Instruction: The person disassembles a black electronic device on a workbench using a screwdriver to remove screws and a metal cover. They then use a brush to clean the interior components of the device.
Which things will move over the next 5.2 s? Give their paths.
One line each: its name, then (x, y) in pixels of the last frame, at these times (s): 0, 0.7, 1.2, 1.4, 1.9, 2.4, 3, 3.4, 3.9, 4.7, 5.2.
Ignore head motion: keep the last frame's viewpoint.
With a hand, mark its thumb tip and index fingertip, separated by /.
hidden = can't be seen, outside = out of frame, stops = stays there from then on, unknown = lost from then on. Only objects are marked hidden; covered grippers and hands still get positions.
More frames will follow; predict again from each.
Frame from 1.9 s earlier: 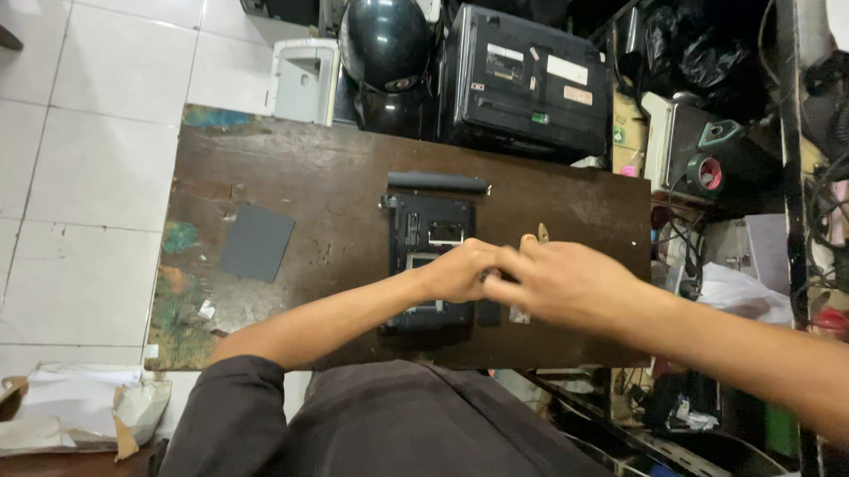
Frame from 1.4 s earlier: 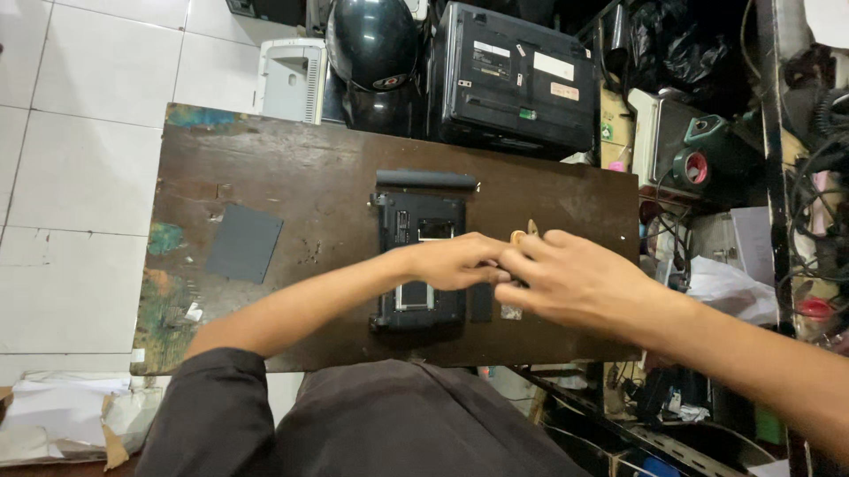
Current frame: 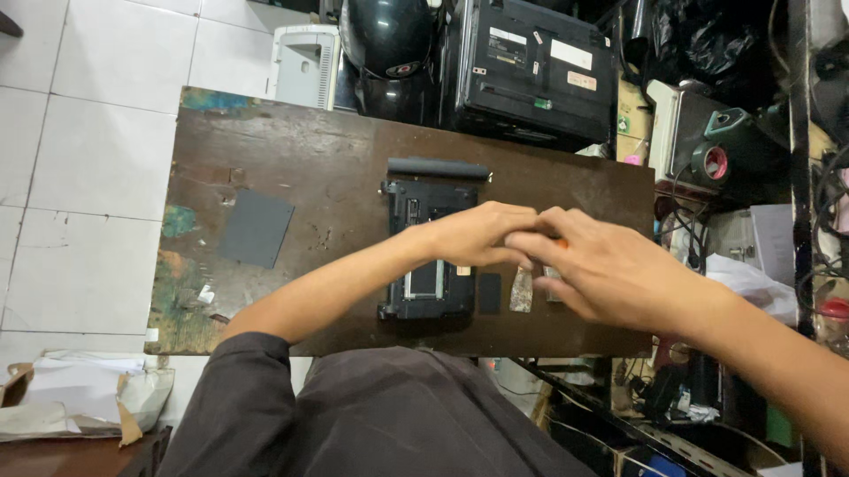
long screwdriver with orange and black handle: (552, 242) (539, 242) (538, 261) (534, 270) (513, 258) (507, 257) (501, 264) (505, 256) (513, 259) (520, 265) (517, 273)
left hand: (533, 269)/(551, 239) (536, 259)/(547, 236) (538, 282)/(541, 246) (523, 272)/(535, 243) (395, 262)/(397, 247) (397, 271)/(402, 251) stops
right hand: (538, 282)/(522, 247) (549, 256)/(543, 226) (550, 277)/(535, 265) (558, 295)/(533, 266) (552, 265)/(545, 264) (546, 278)/(541, 271) (551, 286)/(547, 277) (562, 278)/(537, 263) (573, 282)/(551, 261) (617, 293)/(561, 274) (592, 314)/(556, 289)

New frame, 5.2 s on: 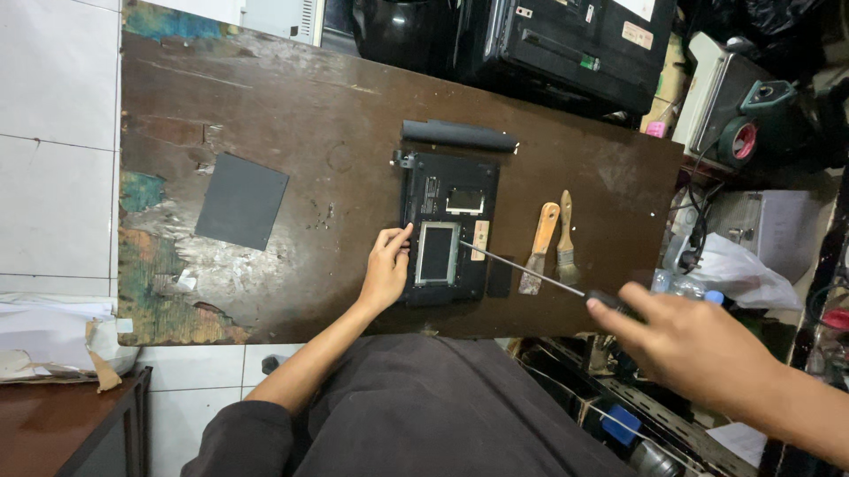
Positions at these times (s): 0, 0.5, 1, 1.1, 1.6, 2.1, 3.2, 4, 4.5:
long screwdriver with orange and black handle: (552, 281) (552, 302) (585, 286) (578, 283) (546, 293) (550, 296) (536, 250) (537, 259) (537, 258)
left hand: (401, 250)/(413, 226) (401, 248)/(411, 225) (440, 277)/(448, 256) (450, 278)/(455, 252) (440, 242)/(449, 244) (443, 234)/(449, 237) (451, 233)/(455, 233) (453, 225)/(454, 225) (450, 228)/(449, 234)
right hand: (633, 339)/(597, 307) (626, 367)/(590, 326) (654, 365)/(653, 348) (626, 362)/(628, 349) (575, 360)/(577, 348) (568, 357)/(570, 347) (487, 300)/(496, 293) stops

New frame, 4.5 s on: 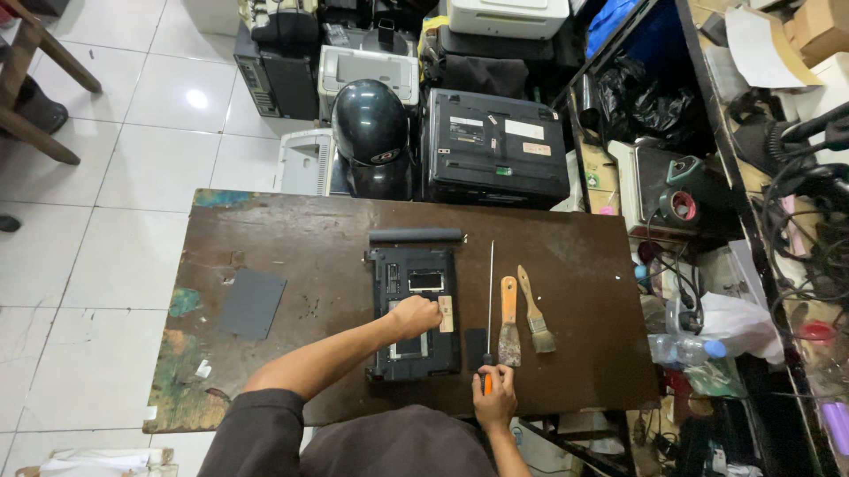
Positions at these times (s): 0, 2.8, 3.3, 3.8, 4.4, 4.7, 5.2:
left hand: (427, 317)/(428, 322) (425, 318)/(427, 314) (422, 317)/(426, 310) (388, 304)/(381, 283) (380, 315)/(374, 293) stops
right hand: (476, 376)/(479, 372) (446, 355)/(457, 337) (429, 323)/(432, 302) (423, 318)/(427, 316) (417, 317)/(426, 309) (424, 315)/(428, 317) (420, 310)/(423, 308)

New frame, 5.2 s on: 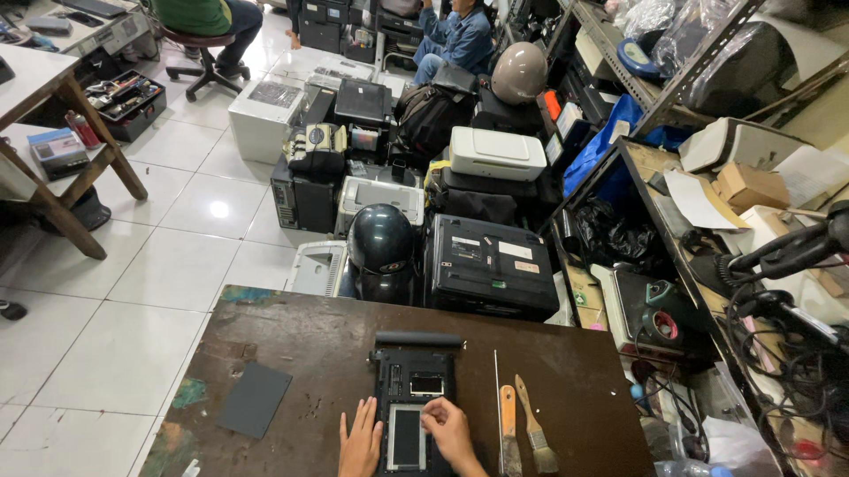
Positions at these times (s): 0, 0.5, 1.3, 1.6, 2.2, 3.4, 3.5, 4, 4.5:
left hand: (382, 420)/(377, 398) (393, 403)/(426, 404) (412, 354)/(454, 340) (413, 363)/(452, 350) (410, 369)/(450, 362) (311, 403)/(301, 391) (310, 403)/(300, 394) (390, 466)/(378, 447) outside/(379, 453)
right hand: (422, 416)/(424, 413) (399, 448)/(394, 443) (455, 434)/(452, 415) (440, 420)/(435, 418) (431, 426)/(426, 418) (445, 463)/(447, 453) (446, 466)/(448, 456) (439, 465)/(462, 435) (456, 465)/(462, 440)

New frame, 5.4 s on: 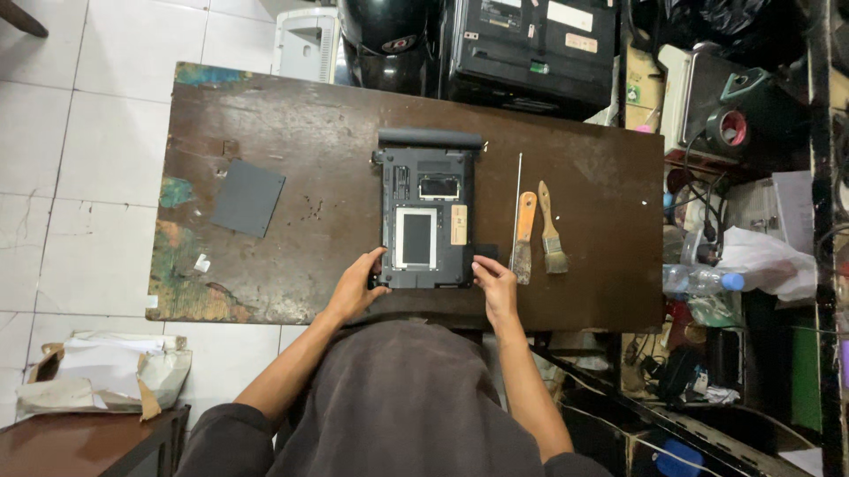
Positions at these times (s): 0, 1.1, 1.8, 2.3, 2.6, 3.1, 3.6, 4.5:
putty knife with orange wooden handle: (524, 238) (524, 238) (524, 238) (524, 238) (524, 238) (528, 238) (541, 212) (496, 186)
left hand: (387, 295)/(384, 249) (393, 234)/(389, 211) (390, 229)/(390, 222) (388, 225)/(388, 220) (403, 193)/(379, 175) (404, 188)/(386, 177) (405, 184)/(386, 180) (428, 185)/(387, 172)
right hand: (473, 265)/(477, 257) (427, 250)/(468, 222) (387, 241)/(403, 244) (404, 231)/(414, 228) (490, 231)/(509, 212) (515, 244)/(537, 232) (528, 218)/(550, 209) (466, 196)/(481, 197)

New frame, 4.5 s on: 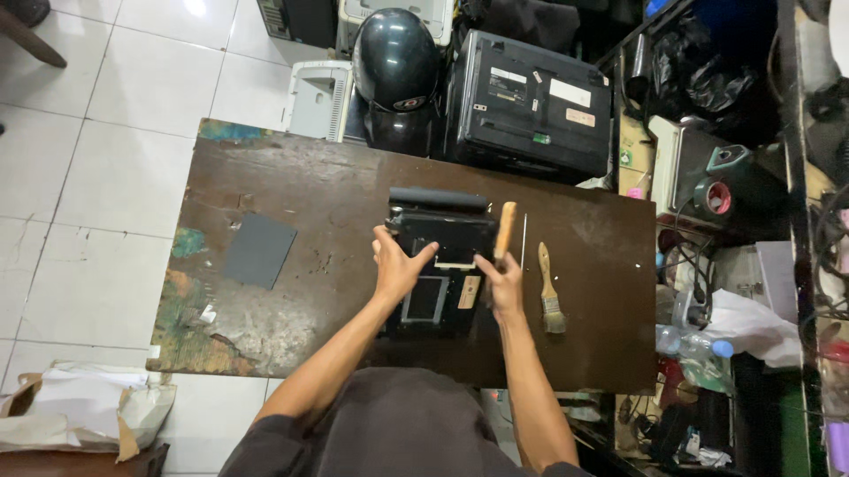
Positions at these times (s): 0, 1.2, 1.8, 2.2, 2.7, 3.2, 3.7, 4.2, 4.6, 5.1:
black mini laptop: (435, 272) (445, 294) (448, 297) (448, 296) (450, 284) (447, 291) (449, 278) (449, 273) (462, 271) (471, 266)
putty knife with orange wooden handle: (501, 249) (601, 351) (546, 360) (551, 342) (539, 347) (555, 301) (505, 355) (512, 343) (516, 348) (513, 350)
left hand: (436, 246)/(396, 231) (432, 308)/(404, 282) (433, 312)/(408, 285) (434, 311)/(411, 286) (434, 301)/(409, 279) (436, 308)/(412, 284) (432, 296)/(407, 275) (428, 297)/(406, 271) (451, 283)/(457, 268) (466, 279)/(462, 270)
right hand: (471, 255)/(485, 254) (601, 353)/(622, 344) (520, 353)/(537, 340) (513, 302)/(532, 319) (510, 300)/(524, 322) (508, 269)/(533, 296) (471, 319)/(492, 318) (484, 296)/(496, 296) (480, 302)/(494, 299) (472, 305)/(502, 285)

